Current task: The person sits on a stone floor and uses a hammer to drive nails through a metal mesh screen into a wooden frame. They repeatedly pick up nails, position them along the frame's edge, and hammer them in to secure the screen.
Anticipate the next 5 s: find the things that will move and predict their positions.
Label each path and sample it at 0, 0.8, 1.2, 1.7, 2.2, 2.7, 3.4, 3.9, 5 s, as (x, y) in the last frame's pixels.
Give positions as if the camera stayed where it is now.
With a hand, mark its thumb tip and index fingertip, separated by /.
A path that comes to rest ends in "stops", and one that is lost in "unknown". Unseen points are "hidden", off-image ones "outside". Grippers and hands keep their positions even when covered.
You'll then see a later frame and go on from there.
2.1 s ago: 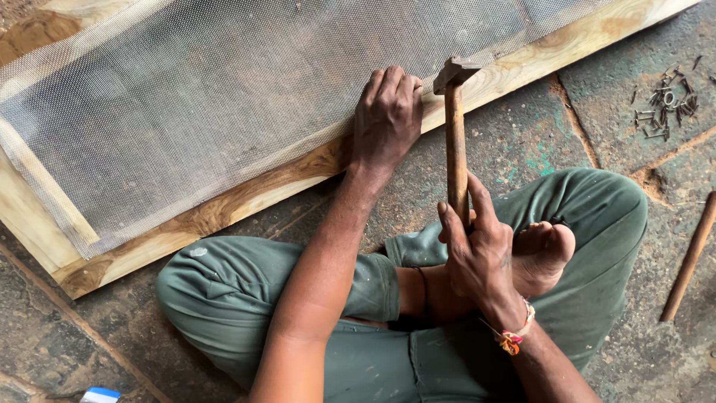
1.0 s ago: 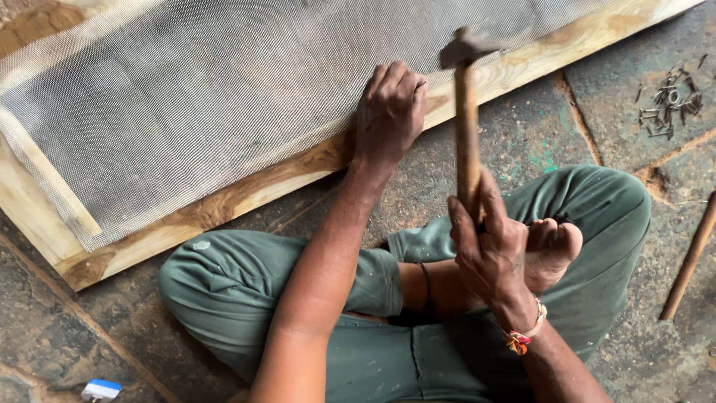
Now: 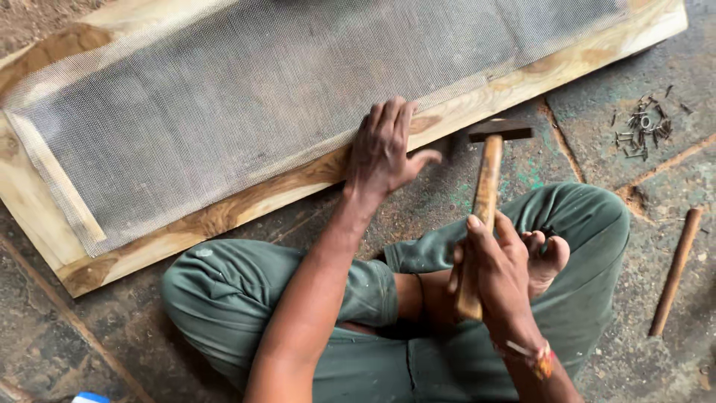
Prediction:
hammer with wooden handle: (486, 201) (455, 108) (465, 94) (459, 103) (454, 110) (448, 108) (446, 116) (480, 160) (396, 132)
left hand: (434, 159)/(407, 106) (430, 106)/(407, 69) (430, 103)/(405, 69) (426, 103)/(407, 69) (428, 104)/(408, 71) (428, 103)/(406, 80) (422, 103)/(404, 87) (420, 61)/(397, 47) (607, 150)/(601, 142)
right hand: (477, 226)/(468, 220) (443, 160)/(477, 113) (456, 159)/(480, 115) (453, 163)/(471, 121) (447, 163)/(463, 120) (446, 170)/(459, 128) (448, 174)/(458, 135) (479, 178)/(481, 153) (350, 228)/(365, 194)

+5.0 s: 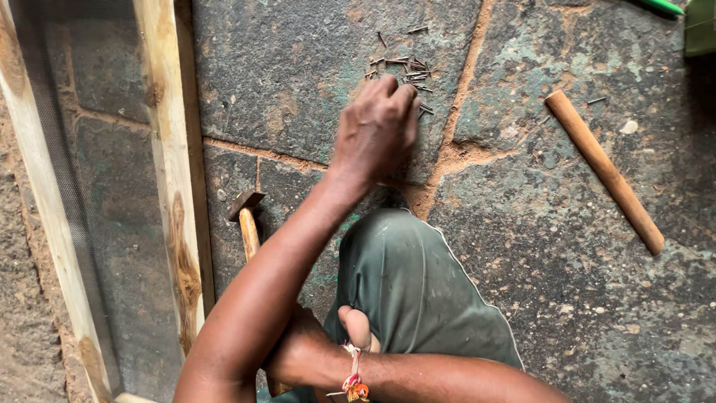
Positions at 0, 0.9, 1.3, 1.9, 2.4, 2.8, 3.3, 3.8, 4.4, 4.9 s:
hammer with wooden handle: (253, 249) (268, 295) (283, 259) (232, 253) (218, 262) stops
small metal nail: (401, 83) (317, 156) (250, 203) (181, 251) (191, 243) (184, 246) (182, 249) hidden hidden hidden
left hand: (416, 103)/(406, 101) (305, 155)/(304, 155) (271, 281)/(267, 278) (185, 258)/(183, 253) (196, 243)/(181, 239) (191, 246)/(171, 245) (183, 249)/(172, 249) (189, 254)/(178, 252) stops
right hand: (262, 357)/(255, 324) (263, 344)/(259, 284) (283, 304)/(283, 239) (280, 300)/(241, 255) (270, 299)/(222, 275) (269, 301)/(224, 275) (270, 304)/(228, 276) stops

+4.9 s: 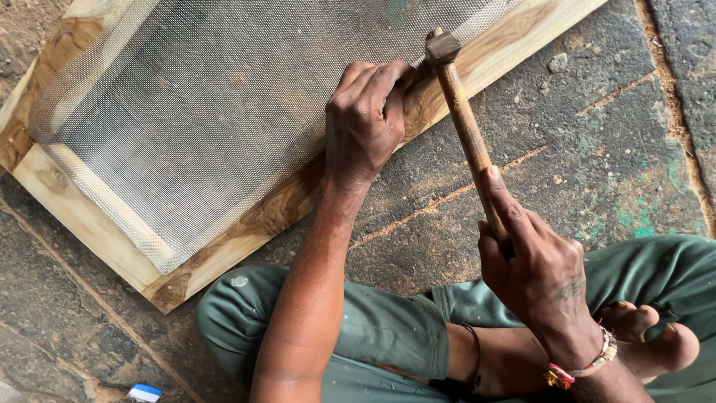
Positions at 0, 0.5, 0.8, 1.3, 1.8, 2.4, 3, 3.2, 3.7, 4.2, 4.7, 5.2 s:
hammer with wooden handle: (470, 137) (479, 136) (478, 136) (480, 137) (470, 139) (472, 140) (469, 140) (468, 141) (468, 142) (470, 139) (471, 135) (485, 135)
left hand: (394, 79)/(404, 66) (391, 75)/(403, 69) (393, 72)/(399, 62) (394, 76)/(405, 71) (397, 82)/(405, 61) (397, 79)/(407, 61) (394, 79)/(404, 58) (400, 82)/(403, 73) (409, 85)/(410, 79) (404, 71)/(406, 50) (402, 76)/(396, 53) (412, 92)/(385, 59)
right hand: (484, 229)/(495, 172) (485, 228)/(501, 171) (485, 229)/(501, 170) (485, 229)/(503, 173) (483, 230)/(495, 181) (485, 229)/(498, 177) (483, 229)/(490, 175) (484, 229)/(491, 175) (483, 229)/(492, 176) (478, 233)/(500, 179) (478, 236)/(500, 184) (482, 229)/(508, 182)

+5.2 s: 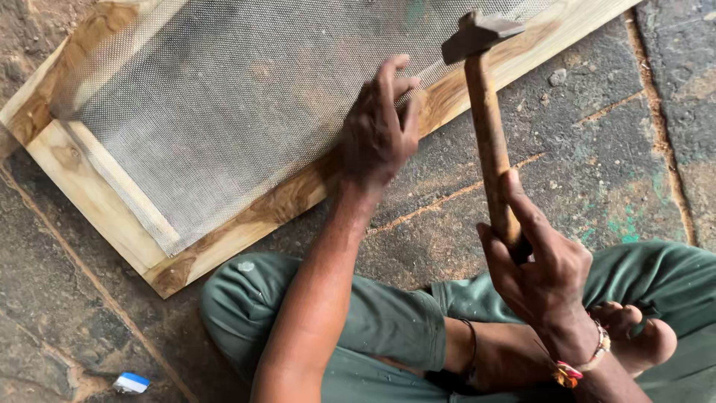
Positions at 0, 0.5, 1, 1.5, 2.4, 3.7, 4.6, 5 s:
hammer with wooden handle: (490, 137) (463, 147) (482, 148) (482, 143) (475, 154) (587, 152) (594, 175) (576, 174)
left hand: (423, 95)/(401, 63) (438, 133)/(406, 99) (437, 129)/(408, 103) (439, 127)/(412, 100) (439, 130)/(402, 99) (437, 128)/(419, 105) (414, 183)/(433, 186) (413, 200)/(439, 178)
right hand: (483, 225)/(509, 180) (463, 230)/(486, 183) (461, 225)/(490, 186) (462, 225)/(492, 181) (471, 229)/(498, 172) (533, 225)/(597, 174) (535, 227)/(612, 183) (524, 228)/(596, 175)

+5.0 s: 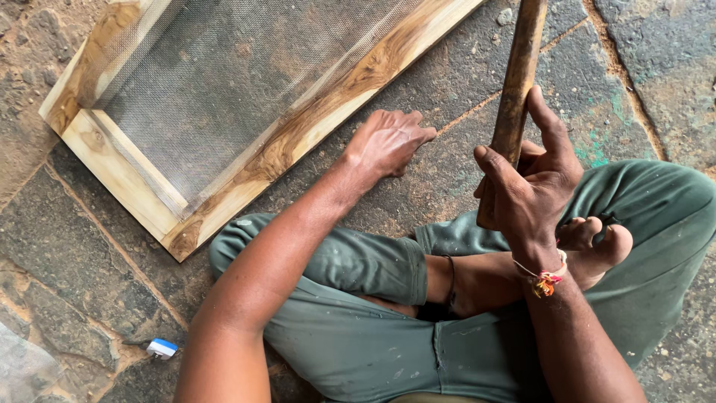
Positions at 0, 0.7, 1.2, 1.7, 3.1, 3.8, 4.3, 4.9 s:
hammer with wooden handle: (517, 90) (505, 93) (453, 87) (406, 104) (395, 113) (393, 112) (399, 109) (391, 112)
small metal nail: hidden (412, 146) (323, 82) (339, 81) (330, 85) (334, 85) (340, 82) (330, 83)
left hand: (398, 159)/(419, 135) (393, 144)/(413, 136) (320, 80)/(320, 85) (336, 78)/(339, 81) (327, 91)/(330, 88) (328, 92)/(332, 88) (336, 88)/(339, 82) (326, 83)/(323, 63)
right hand: (480, 149)/(536, 88) (472, 152)/(523, 92) (450, 165)/(472, 105) (431, 174)/(421, 130) (425, 179)/(417, 141) (423, 179)/(416, 138) (423, 182)/(421, 136) (419, 186)/(415, 141)

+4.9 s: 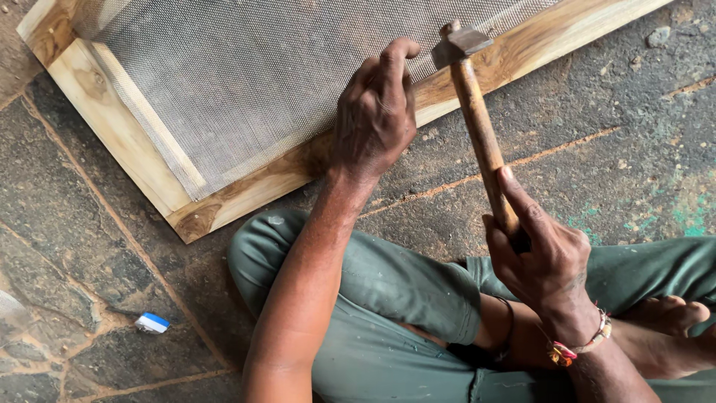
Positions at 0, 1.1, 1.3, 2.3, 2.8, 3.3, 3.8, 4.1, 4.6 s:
hammer with wooden handle: (480, 129) (461, 137) (479, 131) (484, 126) (486, 125) (484, 125) (469, 133) (459, 148) (525, 237)
left hand: (404, 71)/(412, 49) (399, 73)/(388, 41) (403, 69)/(383, 34) (401, 125)/(394, 86) (405, 123)/(392, 86) (406, 119)/(389, 92) (404, 121)/(388, 96) (412, 115)/(390, 93) (162, 136)/(135, 148)
right hand: (488, 220)/(507, 174) (482, 223)/(494, 182) (488, 220)/(503, 176) (469, 218)/(493, 179) (474, 217)/(496, 172) (472, 218)/(497, 161) (482, 213)/(481, 176) (488, 210)/(484, 172) (515, 293)/(533, 231)

